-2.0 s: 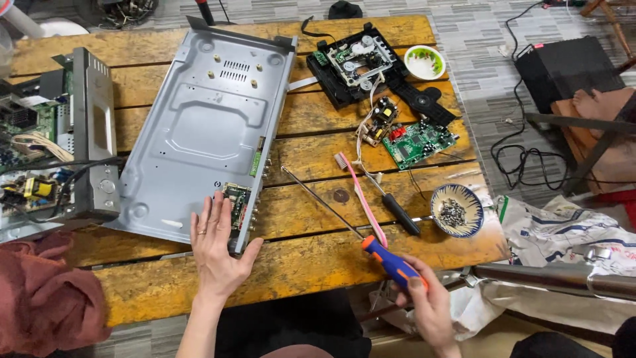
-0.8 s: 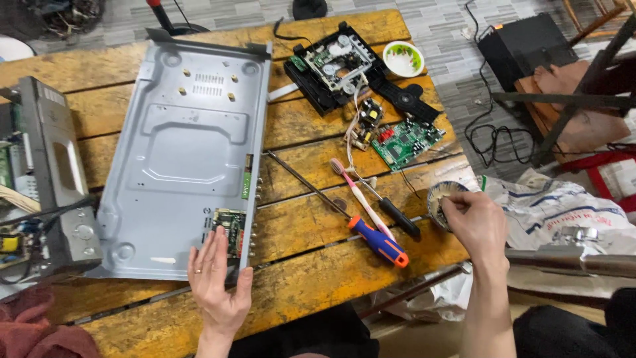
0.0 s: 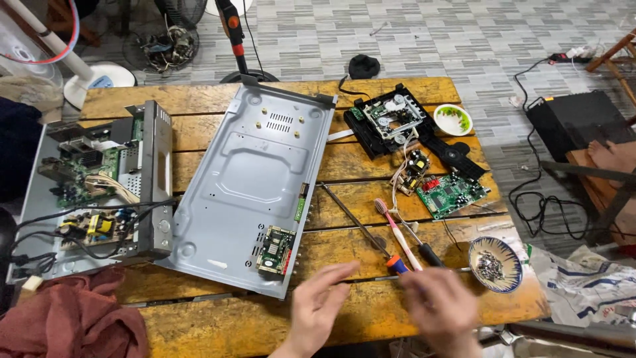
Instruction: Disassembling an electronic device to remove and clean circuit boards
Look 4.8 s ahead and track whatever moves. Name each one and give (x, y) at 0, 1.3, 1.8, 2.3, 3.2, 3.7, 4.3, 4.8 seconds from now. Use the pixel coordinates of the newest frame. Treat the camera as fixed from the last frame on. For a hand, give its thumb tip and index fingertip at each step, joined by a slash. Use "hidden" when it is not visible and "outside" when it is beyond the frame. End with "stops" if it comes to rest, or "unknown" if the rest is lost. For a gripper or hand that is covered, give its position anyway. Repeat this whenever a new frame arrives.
long screwdriver with blue and orange handle: (394, 262) (433, 301) (459, 334) (459, 336) (459, 336) (453, 341) stops
left hand: (347, 285)/(353, 268) (328, 255)/(333, 248) (327, 250)/(333, 245) (328, 249)/(333, 245) (331, 251)/(336, 244) (337, 253)/(340, 246) stops
right hand: (408, 280)/(410, 276) (431, 322)/(433, 295) (465, 348)/(464, 321) (465, 347)/(465, 323) (464, 346)/(464, 322) (458, 350)/(455, 323) (456, 353)/(455, 325) outside/(455, 331)

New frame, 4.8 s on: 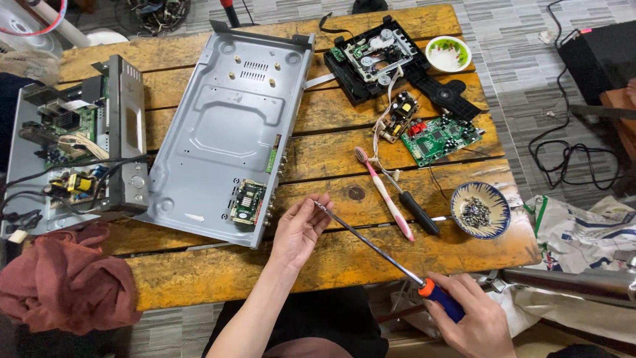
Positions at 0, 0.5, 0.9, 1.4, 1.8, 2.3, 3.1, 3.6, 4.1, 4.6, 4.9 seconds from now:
long screwdriver with blue and orange handle: (426, 288) (538, 258) (496, 215) (465, 212) (466, 212) (488, 219) (425, 283) (428, 278) (429, 277) (431, 278) (421, 288)
blue-patterned bowl of screws: (480, 211) (480, 211) (459, 206) (431, 206) stops
left hand: (312, 202)/(317, 197) (429, 207)/(433, 202) (436, 201)/(438, 198) (424, 190)/(422, 187) (429, 195)/(430, 193) (376, 190)/(377, 180) (315, 192)/(319, 183) (317, 191)/(320, 183) (318, 192)/(322, 182) (316, 192)/(320, 183) (313, 194)/(320, 189)
right hand: (433, 301)/(431, 274) (514, 257)/(522, 253) (471, 220)/(476, 220) (446, 215)/(453, 219) (446, 216)/(453, 221) (477, 221)/(486, 210) (419, 286)/(422, 263) (424, 282)/(427, 260) (422, 278)/(425, 256) (426, 276)/(426, 254) (416, 296)/(416, 273)

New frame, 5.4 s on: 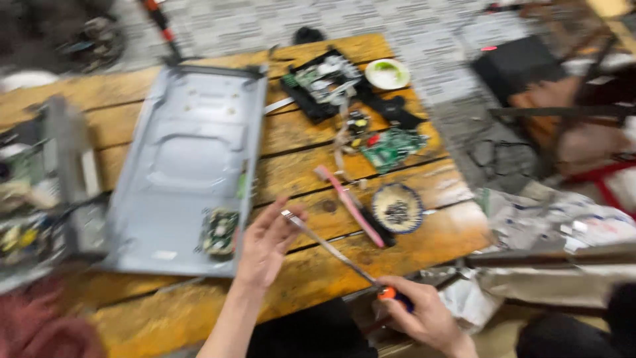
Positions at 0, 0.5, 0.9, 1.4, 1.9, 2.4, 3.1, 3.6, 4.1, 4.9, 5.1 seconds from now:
long screwdriver with blue and orange handle: (386, 292) (385, 291) (377, 295) (378, 283) (383, 276) (380, 272) (377, 271) (376, 270) (375, 271) (385, 260) (385, 265)
gray metal chassis tray with small circuit board: (191, 167) (191, 167) (199, 160) (201, 160) (199, 149) (199, 146) (199, 146) (199, 145) (203, 146) (204, 157) (199, 157)
small silver screw: (285, 222) (280, 229) (258, 247) (255, 250) (254, 240) (246, 239) (240, 236) (238, 237) (241, 239) (264, 242) (263, 240)
left hand: (286, 224)/(287, 202) (261, 262)/(224, 233) (251, 257)/(238, 233) (250, 257)/(238, 236) (249, 247)/(236, 226) (245, 246)/(228, 220) (239, 247)/(222, 226) (241, 248)/(221, 227) (241, 249)/(223, 227) (260, 251)/(248, 232) (262, 248)/(249, 231)
right hand: (386, 301)/(378, 282) (383, 308)/(383, 281) (375, 309)/(373, 285) (381, 294)/(374, 271) (384, 287)/(378, 262) (378, 281)/(374, 257) (380, 281)/(373, 257) (378, 280)/(371, 256) (378, 280)/(369, 257) (384, 268)/(384, 243) (383, 278)/(388, 257)

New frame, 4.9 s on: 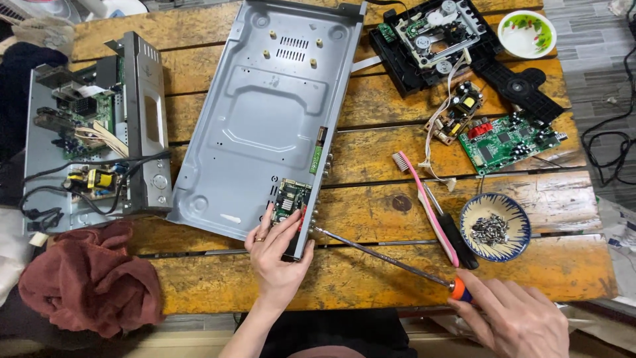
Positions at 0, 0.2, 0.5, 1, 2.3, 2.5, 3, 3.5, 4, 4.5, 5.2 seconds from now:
long screwdriver with blue and orange handle: (457, 288) (453, 289) (459, 281) (461, 284) (463, 263) (466, 277) (466, 279) (459, 294) (461, 294) (468, 282) (459, 300)
gray metal chassis tray with small circuit board: (266, 124) (262, 123) (261, 120) (252, 122) (264, 120) stops
right hand: (453, 297)/(461, 268) (447, 304)/(459, 281) (474, 293)/(472, 279) (468, 299)/(468, 271) (476, 279)/(477, 262) (480, 286)/(479, 269) (484, 296)/(483, 273) (478, 317)/(478, 292) (476, 306)/(469, 288) (482, 294)/(491, 273) (483, 329)/(482, 301)

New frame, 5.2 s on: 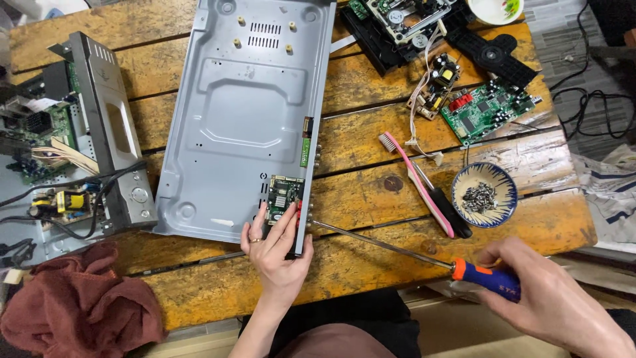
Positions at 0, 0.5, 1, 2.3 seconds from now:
long screwdriver with blue and orange handle: (458, 268) (464, 260) (468, 259) (463, 265)
gray metal chassis tray with small circuit board: (245, 119) (252, 122) (259, 123) (254, 120)
right hand: (483, 292)/(479, 266) (485, 272)/(487, 250) (502, 279)/(502, 260) (541, 301)/(538, 265)

